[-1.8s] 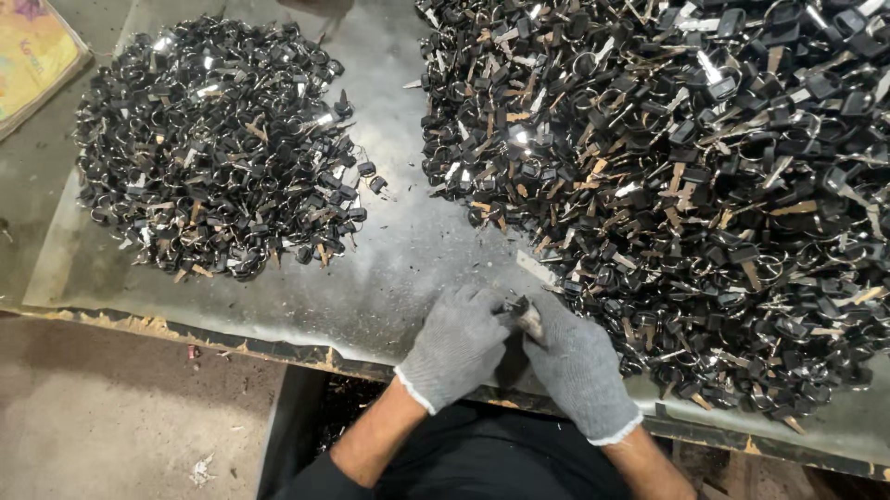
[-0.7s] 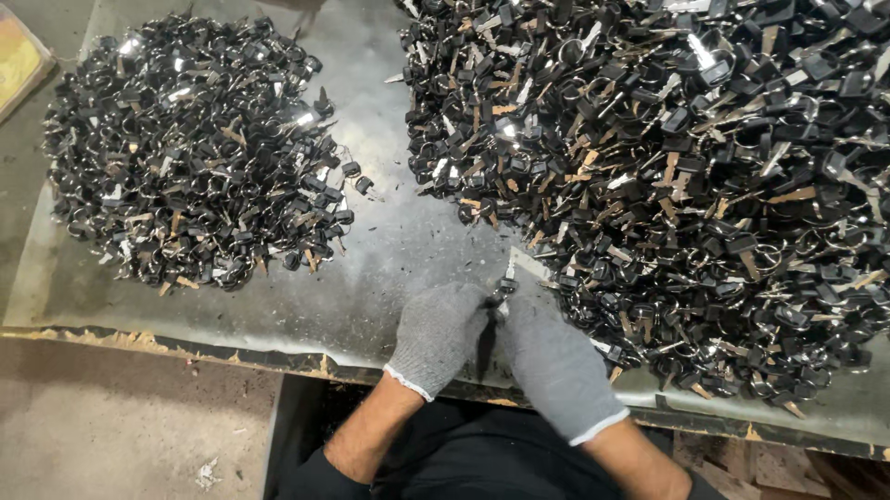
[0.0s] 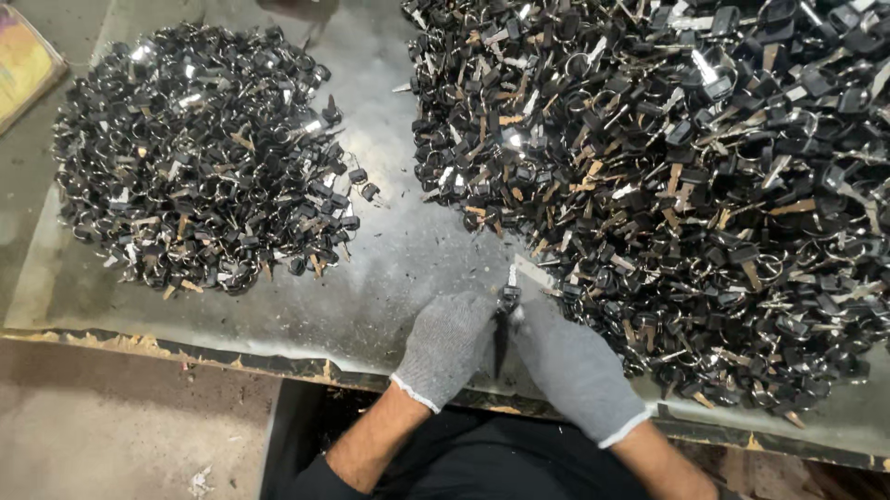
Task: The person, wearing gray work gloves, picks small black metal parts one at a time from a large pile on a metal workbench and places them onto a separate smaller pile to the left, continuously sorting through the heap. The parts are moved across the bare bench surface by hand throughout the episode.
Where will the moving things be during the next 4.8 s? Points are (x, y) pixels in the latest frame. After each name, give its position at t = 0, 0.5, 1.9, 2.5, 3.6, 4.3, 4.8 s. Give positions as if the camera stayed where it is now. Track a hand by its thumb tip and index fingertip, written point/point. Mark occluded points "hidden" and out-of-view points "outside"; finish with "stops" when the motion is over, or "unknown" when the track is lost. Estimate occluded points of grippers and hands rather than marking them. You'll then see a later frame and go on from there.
small trimming knife with taped handle: (517, 314) hidden (549, 339) hidden (528, 333) (527, 319) (516, 348)
black-headed keys on a ring: (509, 296) (502, 293) (517, 315) (502, 304) (515, 309) (509, 318) (509, 322)
left hand: (486, 324)/(490, 309) (487, 331)/(502, 306) (513, 339)/(517, 314) (491, 333)/(488, 327) (499, 342)/(500, 327) (491, 349)/(499, 312) (497, 358)/(496, 346)
right hand: (522, 346)/(532, 307) (527, 345)/(530, 317) (550, 376)/(570, 340) (527, 356)/(524, 329) (529, 359)/(539, 340) (531, 343)/(538, 331) (534, 371)/(544, 338)

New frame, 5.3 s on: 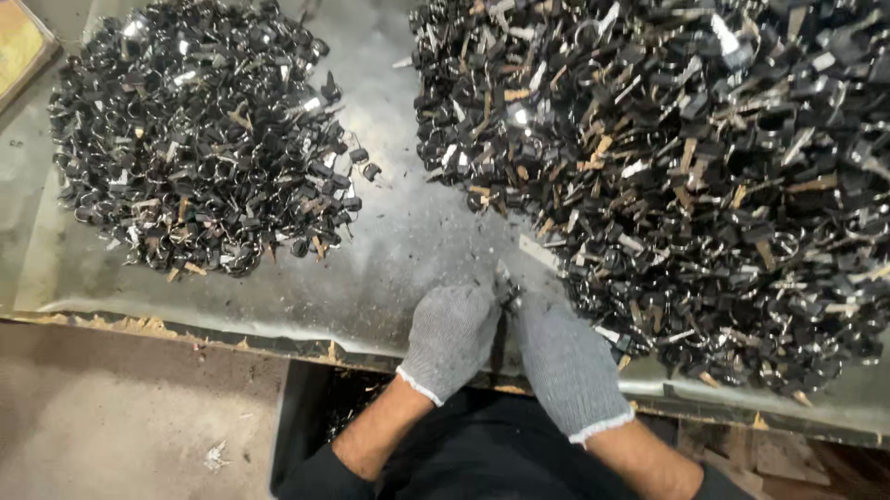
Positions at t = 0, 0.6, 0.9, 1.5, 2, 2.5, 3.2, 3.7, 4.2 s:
small trimming knife with taped handle: (515, 301) (515, 308) (515, 311) (524, 309) (518, 300) (529, 306) (563, 310) (558, 301) (568, 304)
black-headed keys on a ring: (505, 289) (517, 283) (518, 280) (514, 297) (378, 171) stops
black-headed keys on a ring: hidden hidden hidden (479, 201) (473, 203) (496, 202) (517, 301) hidden hidden
left hand: (491, 311)/(491, 305) (493, 312)/(490, 310) (493, 321)/(491, 303) (496, 320)/(498, 313) (485, 218)/(461, 195) (491, 213)/(480, 201) (524, 319)/(522, 283) (532, 243)/(531, 218) (521, 333)/(520, 315)
right hand: (536, 321)/(542, 308) (539, 332)/(545, 313) (537, 339)/(553, 286) (526, 333)/(548, 316) (519, 327)/(534, 307) (515, 323)/(541, 309) (534, 331)/(550, 308) (527, 321)/(545, 285) (538, 323)/(551, 299)

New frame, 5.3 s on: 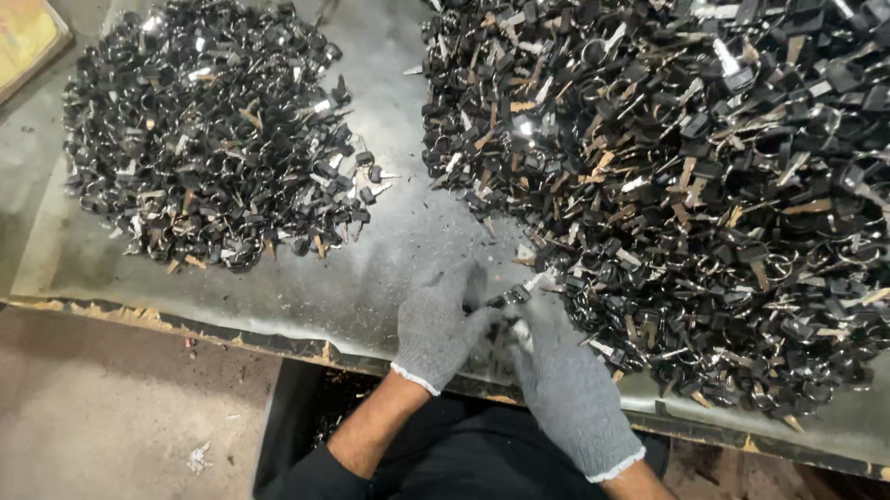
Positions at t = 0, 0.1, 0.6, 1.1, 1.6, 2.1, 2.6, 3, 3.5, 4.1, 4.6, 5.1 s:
small trimming knife with taped handle: (520, 329) (519, 325) (530, 308) (510, 319) (518, 327) (527, 308) (521, 312) (501, 358) (523, 305) hidden hidden (533, 314)
black-headed keys on a ring: (509, 297) (510, 300) (512, 292) (513, 288) (521, 301) (518, 296) (523, 293) (524, 327) (520, 292) (523, 290) (519, 301) (527, 295)
left hand: (493, 313)/(477, 267) (494, 314)/(485, 285) (488, 314)/(490, 301) (486, 319)/(503, 293) (493, 319)/(485, 316) (500, 320)/(488, 324) (504, 324)/(506, 308) (526, 303)/(563, 285) (504, 313)/(503, 302) (501, 310)/(501, 303) (509, 308)/(507, 298) (506, 314)/(502, 309)
right hand: (516, 344)/(533, 301) (517, 340)/(534, 309) (520, 326)/(528, 295) (529, 331)/(548, 278) (534, 360)/(544, 324) (526, 335)/(545, 323) (534, 333)/(545, 323) (507, 379)/(526, 361) (519, 325)/(529, 307) (540, 332)/(543, 313) (547, 330)/(552, 316) (537, 332)/(549, 320)

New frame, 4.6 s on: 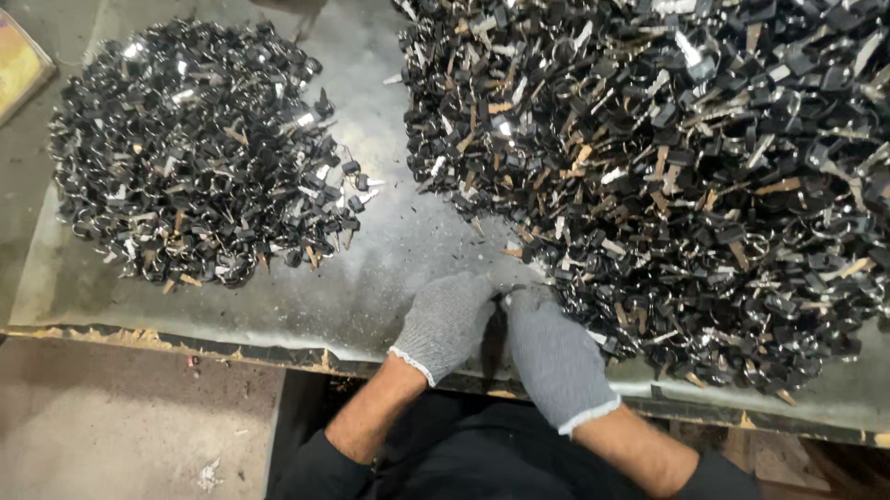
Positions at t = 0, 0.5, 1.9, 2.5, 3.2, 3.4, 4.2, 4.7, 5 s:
small trimming knife with taped handle: hidden (512, 308) (515, 317) (510, 301) (516, 314) (516, 321) (525, 328) (516, 310) (515, 308)
black-headed keys on a ring: (499, 297) (507, 291) (503, 292) (501, 290) (505, 302) (509, 310) (355, 234) stops
left hand: (489, 304)/(488, 295) (487, 309)/(483, 306) (484, 316)/(476, 309) (486, 316)/(486, 308) (489, 333)/(487, 329) (487, 323)/(479, 326) (499, 316)/(497, 281) (491, 313)/(488, 305) (491, 314)/(495, 299)
right hand: (527, 322)/(531, 309) (516, 324)/(527, 313) (527, 346)/(533, 322) (509, 323)/(527, 305) (513, 340)/(520, 321) (526, 339)/(537, 324) (529, 351)/(547, 319) (541, 343)/(533, 303) (526, 338)/(541, 289)

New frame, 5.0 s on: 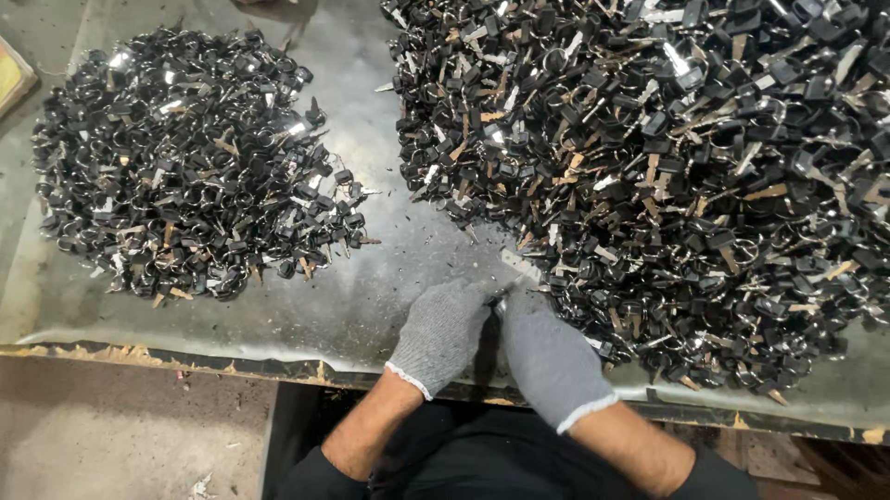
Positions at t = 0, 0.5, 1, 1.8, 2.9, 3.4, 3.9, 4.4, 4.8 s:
small trimming knife with taped handle: (504, 305) (503, 302) (505, 310) (509, 316) (483, 342) (498, 302) (497, 296) (496, 306) (507, 321)
left hand: (482, 312)/(486, 297) (479, 318)/(480, 303) (477, 320)/(487, 291) (477, 324)/(472, 313) (491, 301)/(492, 272) (476, 316)/(483, 293) (474, 312)/(481, 299) (472, 316)/(484, 281) (479, 319)/(472, 315)
right hand: (516, 334)/(529, 287) (507, 322)/(524, 314) (513, 324)/(526, 286) (523, 336)/(531, 315) (491, 362)/(507, 342) (498, 317)/(515, 309) (508, 320)/(519, 301) (495, 330)/(508, 319) (525, 344)/(529, 323)

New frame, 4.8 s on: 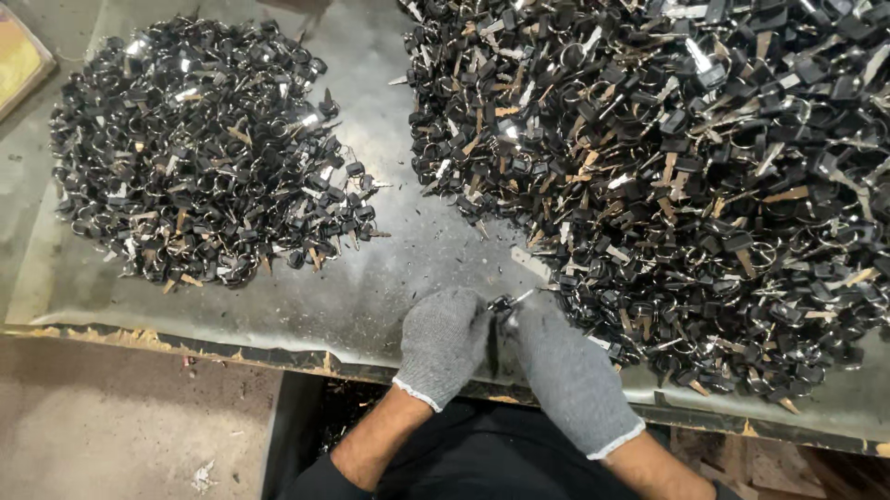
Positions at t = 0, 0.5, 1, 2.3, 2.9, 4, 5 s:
small trimming knife with taped handle: (512, 319) (509, 308) (510, 303) (507, 303) (507, 299) (508, 306) (500, 303)
black-headed keys on a ring: (502, 304) (505, 300) (346, 245) stops
black-headed keys on a ring: hidden (468, 208) (469, 213) (506, 285) (502, 280) (501, 292) (491, 282)
left hand: (484, 316)/(477, 312) (489, 322)/(482, 320) (490, 217)/(463, 218) (492, 313)/(493, 296) (480, 311)/(488, 275) (488, 314)/(486, 291) (480, 315)/(474, 300)
right hand: (528, 342)/(533, 322) (519, 318)/(529, 312) (516, 337)/(513, 316) (515, 315)/(524, 300) (503, 328)/(518, 308) (518, 322)/(526, 298) (504, 325)/(506, 253)

